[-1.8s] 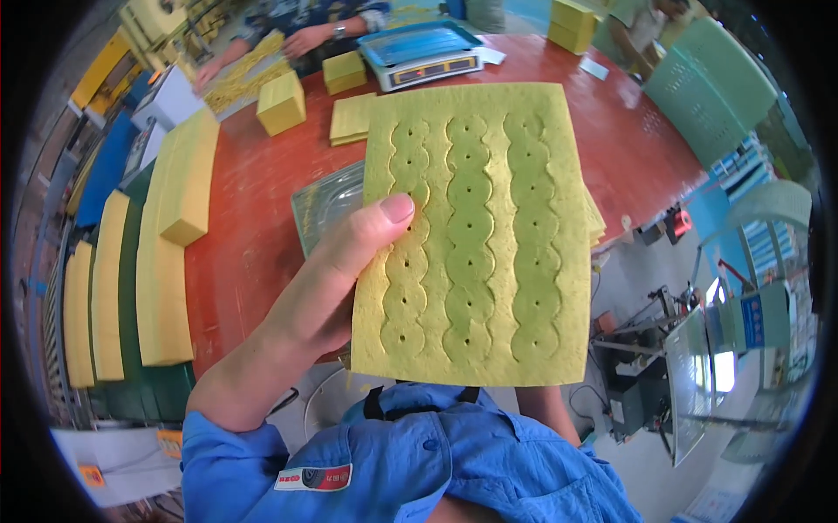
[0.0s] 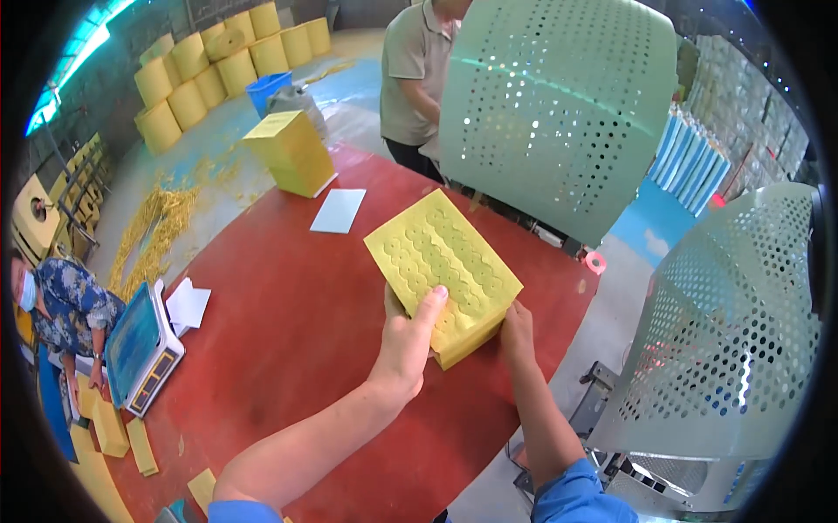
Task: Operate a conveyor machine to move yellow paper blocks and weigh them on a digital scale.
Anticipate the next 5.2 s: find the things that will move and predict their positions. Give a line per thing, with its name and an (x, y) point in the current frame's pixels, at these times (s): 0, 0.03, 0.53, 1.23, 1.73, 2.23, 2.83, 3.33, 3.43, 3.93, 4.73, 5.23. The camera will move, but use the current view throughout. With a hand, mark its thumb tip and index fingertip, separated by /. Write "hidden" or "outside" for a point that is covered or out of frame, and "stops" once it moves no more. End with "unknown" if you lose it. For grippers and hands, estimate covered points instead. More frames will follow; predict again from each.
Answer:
tall yellow paper stack: (445, 277) (447, 269) (480, 201) (475, 206) stops
yellow paper block: (115, 498) (115, 498) (115, 498) (115, 498) (115, 498) (115, 498) (115, 498) (123, 486) (121, 484) (115, 487) (141, 500) outside
left hand: (443, 288)/(415, 270) (447, 280)/(419, 263) (483, 186)/(460, 185) (448, 287)/(450, 268) outside unknown
right hand: (503, 294)/(487, 295) (506, 287)/(490, 287) (528, 221)/(512, 217) (543, 271)/(529, 260) outside unknown

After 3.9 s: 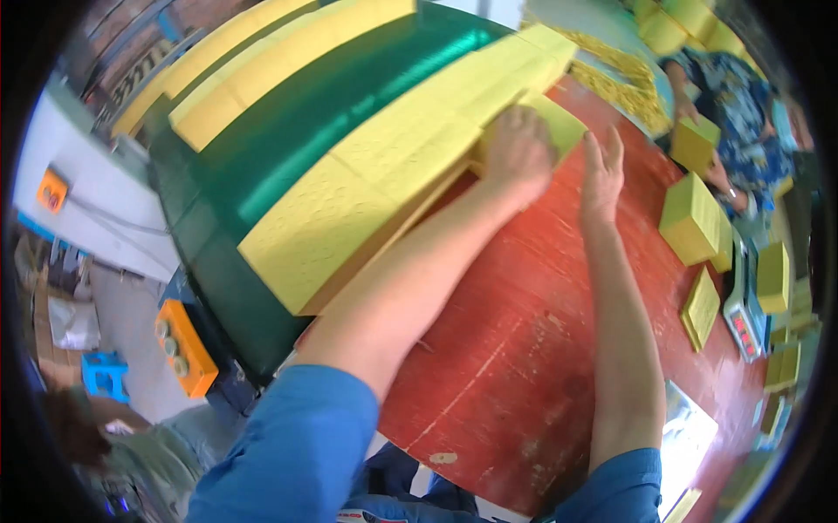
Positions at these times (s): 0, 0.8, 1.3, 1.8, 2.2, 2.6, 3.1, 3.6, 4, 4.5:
yellow paper block: (534, 137) (546, 217) (528, 342) (488, 447) (481, 436) (503, 480) (682, 439) (675, 431) (680, 465) (680, 466)
yellow paper block: (312, 242) (312, 242) (312, 242) (312, 242) (312, 242) (312, 242) (312, 242) (312, 242) (312, 242) (283, 243)
left hand: (548, 137)/(536, 130) (553, 256)/(544, 234) (519, 400)/(529, 360) (452, 475)/(454, 436) (455, 484)/(465, 456) outside/(479, 495) (656, 479)/(654, 467) (621, 488)/(628, 475) (436, 403)/(446, 379) (227, 226)/(211, 203)
right hand: (579, 138)/(596, 128) (561, 215)/(565, 190) (555, 341)/(565, 304) (512, 504)/(541, 471) (500, 488)/(475, 471) outside/(535, 508) (704, 511)/(717, 481) (681, 487)/(703, 457) (667, 520)/(691, 500) (411, 304)/(419, 280)

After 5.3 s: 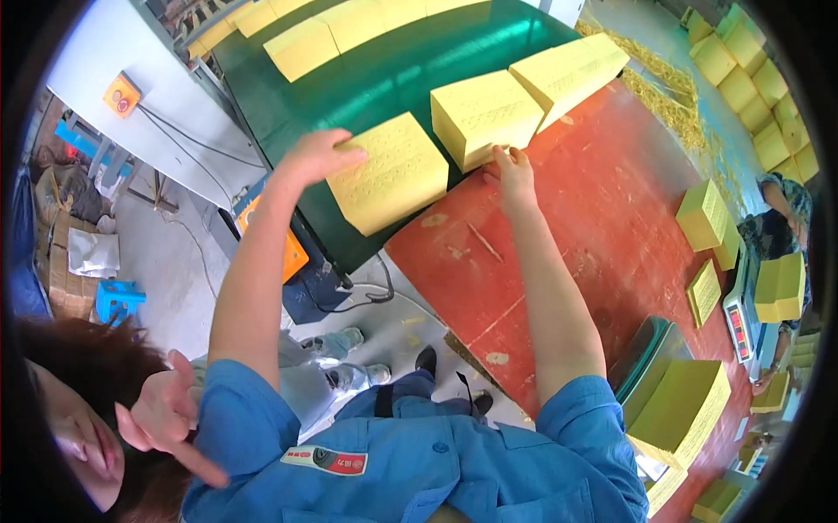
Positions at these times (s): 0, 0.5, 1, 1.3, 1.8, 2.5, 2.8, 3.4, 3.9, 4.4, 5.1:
yellow paper block: (388, 173) (384, 172) (414, 224) (466, 306) (468, 368) (566, 476) (646, 518) (735, 423) (726, 426) (715, 387) (727, 421)
left hand: (364, 154)/(345, 142) (376, 145)/(374, 159) (406, 204)/(398, 211) (462, 290)/(444, 288) (442, 365)/(452, 341) outside/(526, 458) outside/(620, 505) (749, 431)/(724, 402) (737, 432)/(707, 403) (713, 356)/(698, 341) (692, 413)/(697, 383)
right hand: (492, 152)/(502, 152) (431, 198)/(438, 177) (459, 251)/(471, 225) (474, 381)/(479, 357) (496, 399)/(483, 385) (587, 481)/(603, 456) (650, 516)/(661, 485) (728, 435)/(719, 414) (718, 436)/(711, 413) (713, 415)/(703, 391) (703, 461)/(705, 424)

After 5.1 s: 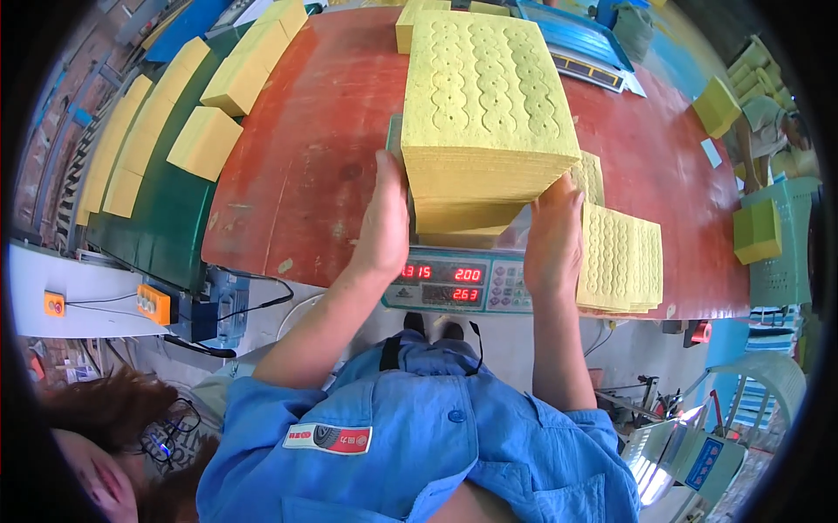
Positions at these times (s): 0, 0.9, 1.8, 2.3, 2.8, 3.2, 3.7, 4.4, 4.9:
yellow paper block: (469, 216) (469, 216) (469, 216) (472, 212) (475, 261) (478, 263) (465, 266) hidden hidden
yellow paper block: (487, 107) (485, 115) (485, 115) (484, 106) (509, 156) (519, 164) (506, 165) (678, 260) (763, 278)
left hand: (385, 149)/(423, 126) (365, 226)/(394, 180) (360, 234)/(382, 185) (381, 122)/(424, 115) (424, 175)/(448, 160) (429, 144)/(437, 77) (487, 141)/(509, 115) (707, 320)/(746, 233) (780, 287)/(795, 267)
right hand: (580, 183)/(551, 152) (558, 253)/(541, 209) (556, 269)/(540, 227) (544, 190)/(525, 170) (541, 241)/(530, 218) (528, 271)/(513, 256) (514, 264)/(484, 254) (610, 314)/(595, 288) (722, 318)/(714, 297)

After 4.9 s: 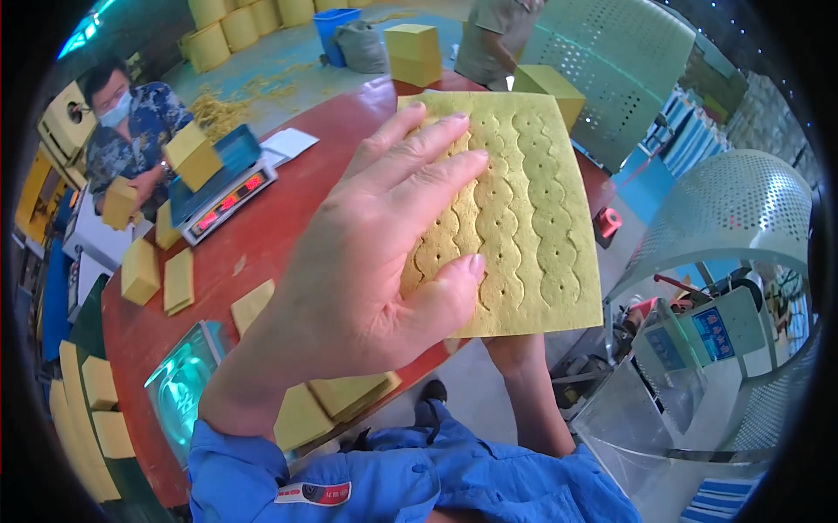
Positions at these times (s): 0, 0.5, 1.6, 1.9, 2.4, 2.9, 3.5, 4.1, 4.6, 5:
yellow paper block: hidden (505, 243) (508, 178) (508, 163) (502, 138) stops
yellow paper block: (498, 216) (497, 177) (514, 132) (510, 115) (521, 100) (508, 96) stops
yellow paper block: (113, 433) (113, 433) (113, 433) (113, 433) (113, 433) (113, 433) (113, 433) (113, 433) (116, 420) (133, 444)
left hand: (436, 276)/(473, 170) (508, 182)/(500, 137) (530, 151)/(535, 114) (528, 123)/(530, 93) (538, 123)/(537, 92) (421, 289)/(403, 232) (174, 514)/(146, 504) (131, 484)/(122, 482) (117, 434)/(108, 430) (136, 460)/(125, 453)
right hand: (521, 289)/(495, 271) (521, 217)/(504, 218) (519, 194)/(532, 172) (515, 169)/(531, 158) (526, 170)/(538, 160) (431, 276)/(435, 238) (183, 478)/(169, 451) (129, 437)/(127, 430) (119, 395)/(122, 389) (135, 416)/(139, 410)

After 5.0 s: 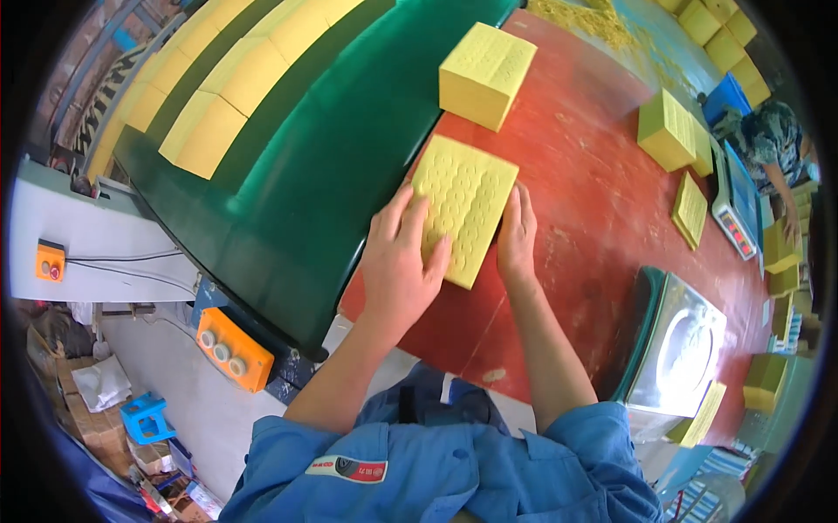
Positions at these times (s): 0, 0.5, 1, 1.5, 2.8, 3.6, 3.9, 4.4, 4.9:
yellow paper block: (458, 209) (502, 371) (571, 428) (722, 370) (704, 370) stops
yellow paper block: (486, 75) (486, 75) (486, 75) (486, 75) (486, 75) (503, 150) (507, 255) (523, 377) (515, 413)
left hand: (438, 241)/(421, 202) (472, 404)/(489, 365) (530, 459)/(555, 416) (677, 375)/(677, 360) (516, 175)/(518, 145) (481, 138)/(470, 127) (483, 249)/(468, 209) (504, 385)/(524, 349) (512, 448)/(508, 401)
right hand: (515, 191)/(504, 179) (505, 408)/(495, 390) (590, 452)/(574, 429) (732, 411)/(738, 390) (578, 176)/(602, 128) (533, 117)/(533, 113) (564, 222)/(555, 214) (549, 408)/(545, 392) (554, 423)/(543, 404)

